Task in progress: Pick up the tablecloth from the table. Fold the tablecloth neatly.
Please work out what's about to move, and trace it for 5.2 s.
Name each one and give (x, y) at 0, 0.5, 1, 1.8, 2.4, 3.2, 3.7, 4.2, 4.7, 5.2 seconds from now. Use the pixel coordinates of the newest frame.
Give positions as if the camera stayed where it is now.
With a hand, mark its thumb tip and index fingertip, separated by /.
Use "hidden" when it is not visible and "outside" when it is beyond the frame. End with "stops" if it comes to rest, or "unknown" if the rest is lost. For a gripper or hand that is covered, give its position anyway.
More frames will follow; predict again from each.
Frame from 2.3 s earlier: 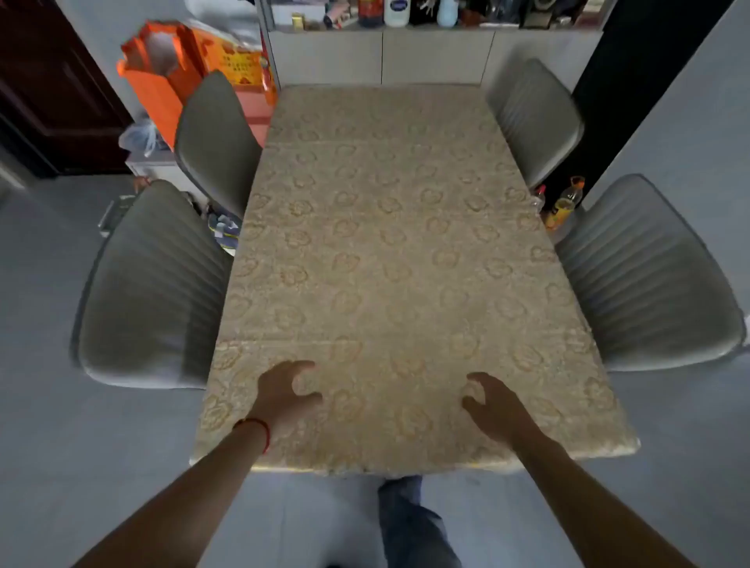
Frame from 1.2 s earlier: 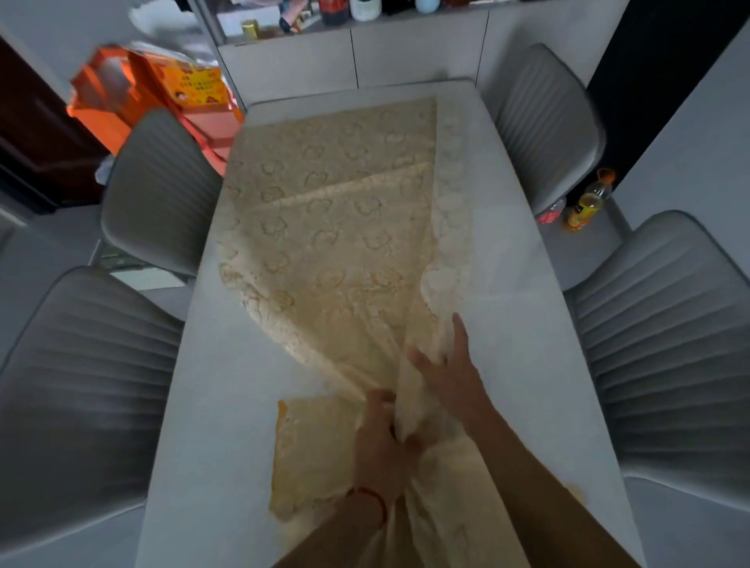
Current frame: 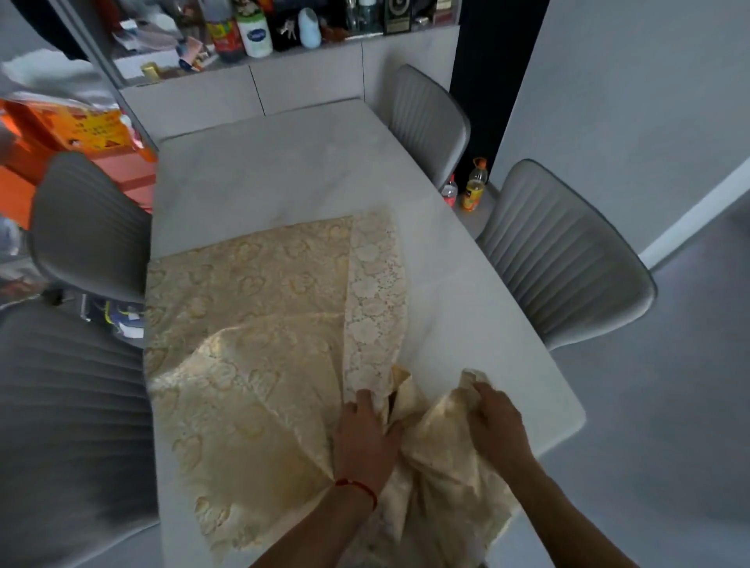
cream and gold floral tablecloth: (322, 392) (336, 558) outside outside hidden hidden hidden hidden hidden hidden
left hand: (406, 418)/(376, 397) outside (566, 514)/(498, 492) outside outside outside unknown
right hand: (477, 410)/(467, 392) (464, 522)/(433, 504) outside outside outside outside outside outside unknown

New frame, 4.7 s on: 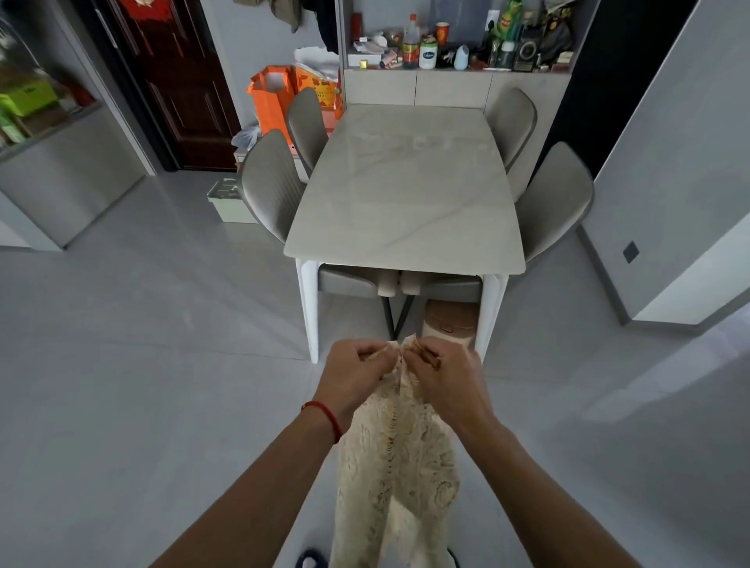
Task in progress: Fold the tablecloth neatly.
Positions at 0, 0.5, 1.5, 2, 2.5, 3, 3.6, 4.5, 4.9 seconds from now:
cream and gold floral tablecloth: (396, 457) (392, 466) (322, 357) (268, 373) (214, 362) (185, 371) (216, 399) (342, 348) (370, 358)
left hand: (398, 348)/(401, 352) (392, 347)/(392, 350) (252, 212)/(263, 233) (170, 194)/(186, 208) outside/(15, 162) outside outside (115, 262)/(131, 266) (162, 258)/(176, 265)
right hand: (405, 350)/(408, 365) (380, 387)/(364, 365) (388, 381)/(407, 398) (398, 419)/(401, 424) (325, 378)/(313, 362) (296, 393)/(283, 377) (380, 323)/(380, 325) (521, 280)/(543, 297) (527, 222)/(530, 239)

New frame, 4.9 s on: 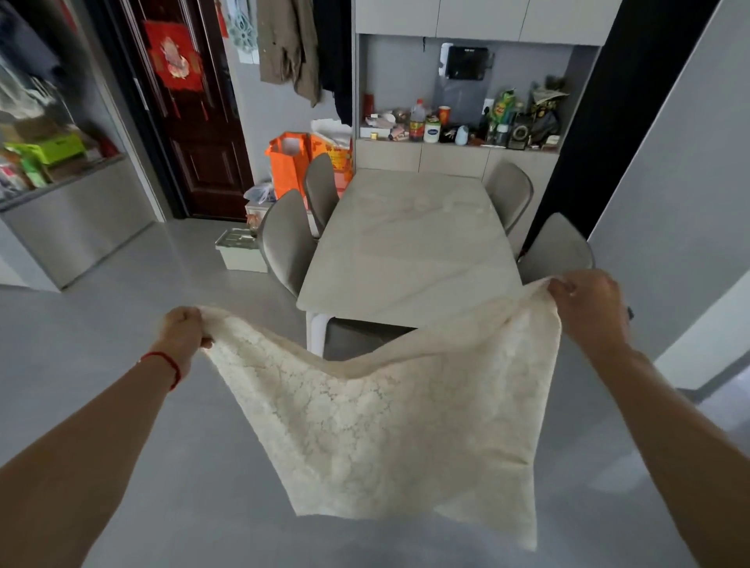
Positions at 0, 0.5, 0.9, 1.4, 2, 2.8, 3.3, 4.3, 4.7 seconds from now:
cream and gold floral tablecloth: (398, 422) (378, 413) (381, 410) (400, 394) (459, 414) (440, 411) (471, 387) (555, 294) (561, 262)
left hand: (193, 311)/(205, 318) (207, 324)/(216, 324) (434, 345)/(414, 307) (433, 241)/(430, 239) (473, 301)/(464, 302) (306, 280)/(309, 264) (289, 268)/(273, 258) (321, 117)/(329, 108) (331, 90)/(352, 69)
right hand: (549, 292)/(554, 308) (530, 314)/(541, 333) (419, 303)/(424, 304) (456, 439)/(461, 410) (495, 354)/(495, 336) (686, 332)/(691, 322) (691, 345)/(708, 356) outside outside

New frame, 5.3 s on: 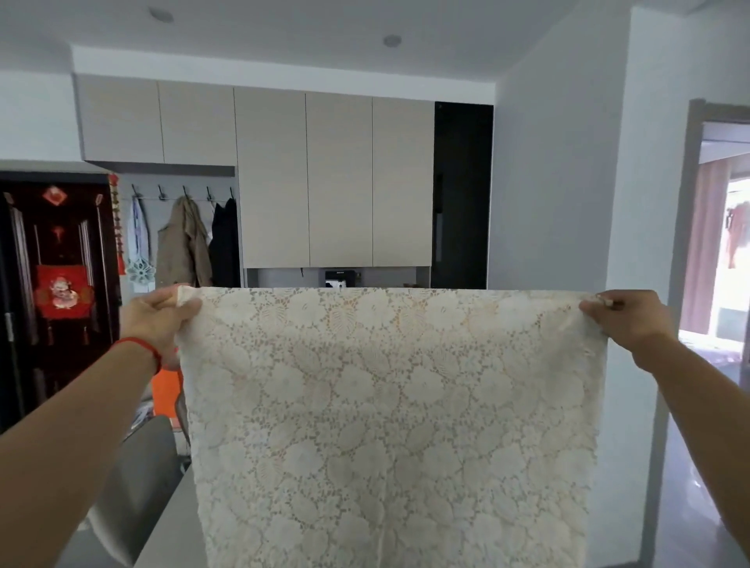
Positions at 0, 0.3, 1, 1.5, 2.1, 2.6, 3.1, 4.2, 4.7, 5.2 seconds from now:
cream and gold floral tablecloth: (393, 433) (392, 429) (366, 480) outside outside (337, 514) (336, 503) (349, 556) outside (275, 559)
left hand: (199, 300)/(187, 287) (193, 299)/(180, 296) (183, 349)/(177, 345) (169, 418)/(177, 411) (116, 421)/(130, 414) (138, 360)/(145, 353) (361, 326)/(373, 335) (350, 341)/(363, 336) (289, 360)/(300, 353) (238, 377)/(251, 374)
right hand: (583, 303)/(586, 310) (579, 305)/(592, 306) (565, 361)/(575, 366) (555, 432)/(562, 443) (544, 430)/(544, 436) (551, 347)/(536, 353) (384, 332)/(373, 341) (356, 456)/(355, 452) (375, 562)/(361, 543) (362, 508)/(354, 472)

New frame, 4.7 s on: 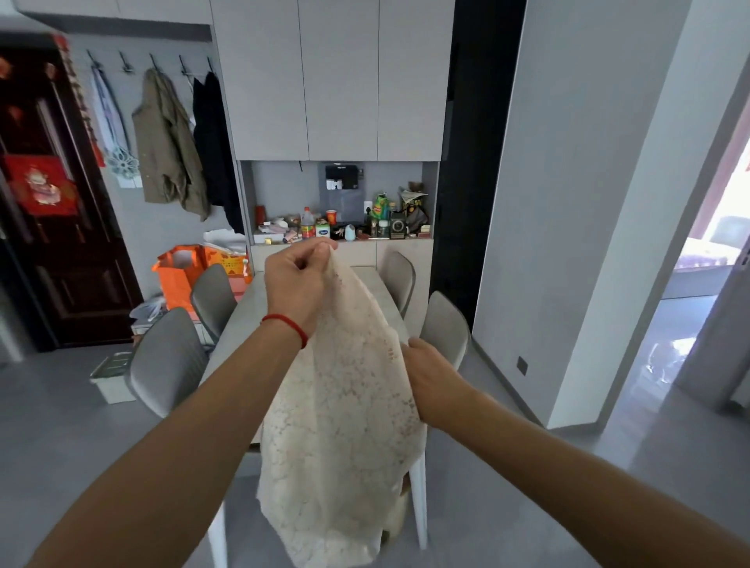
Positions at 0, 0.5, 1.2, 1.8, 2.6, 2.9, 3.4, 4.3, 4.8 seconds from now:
cream and gold floral tablecloth: (340, 422) (328, 415) (287, 425) (318, 428) (331, 445) (326, 446) (343, 446) (333, 452) (327, 446)
left hand: (325, 243)/(336, 236) (273, 261)/(285, 258) (245, 279)/(256, 274) (222, 288)/(231, 280) (228, 312)/(235, 304) (234, 316)/(242, 309) (240, 322)/(250, 318) (234, 328)/(239, 316) (233, 324)/(238, 313)
right hand: (413, 417)/(405, 403) (403, 377)/(392, 348) (414, 439)/(397, 403) (428, 380)/(415, 379) (428, 391)/(430, 390) (430, 395)/(428, 387) (445, 365)/(435, 365) (436, 352)/(436, 345) (441, 350)/(449, 354)

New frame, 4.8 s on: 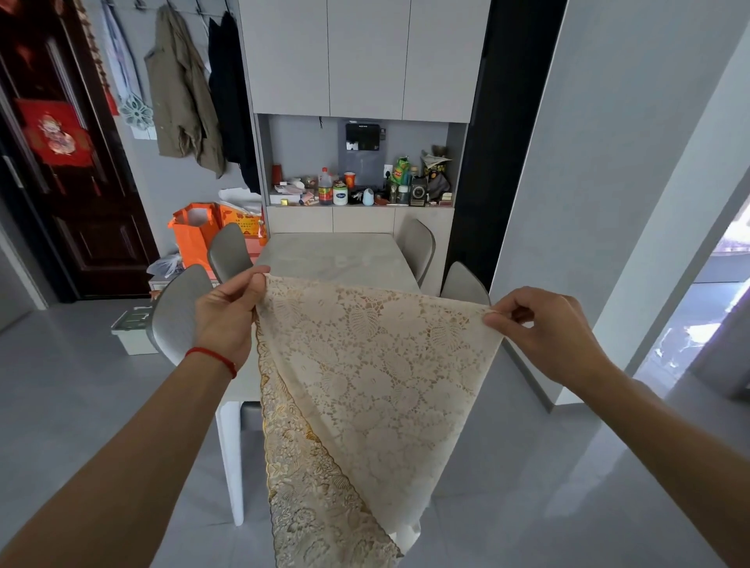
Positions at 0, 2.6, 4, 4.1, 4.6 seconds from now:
cream and gold floral tablecloth: (357, 410) (322, 481) (389, 557) (388, 557) (407, 547)
left hand: (261, 281)/(265, 271) (329, 329)/(302, 333) (373, 485)/(367, 478) (369, 481)/(362, 479) (373, 453)/(349, 445)
right hand: (483, 320)/(492, 324) (409, 439)/(413, 449) (447, 404)/(452, 401) (432, 437)/(441, 428) (451, 439)/(451, 424)

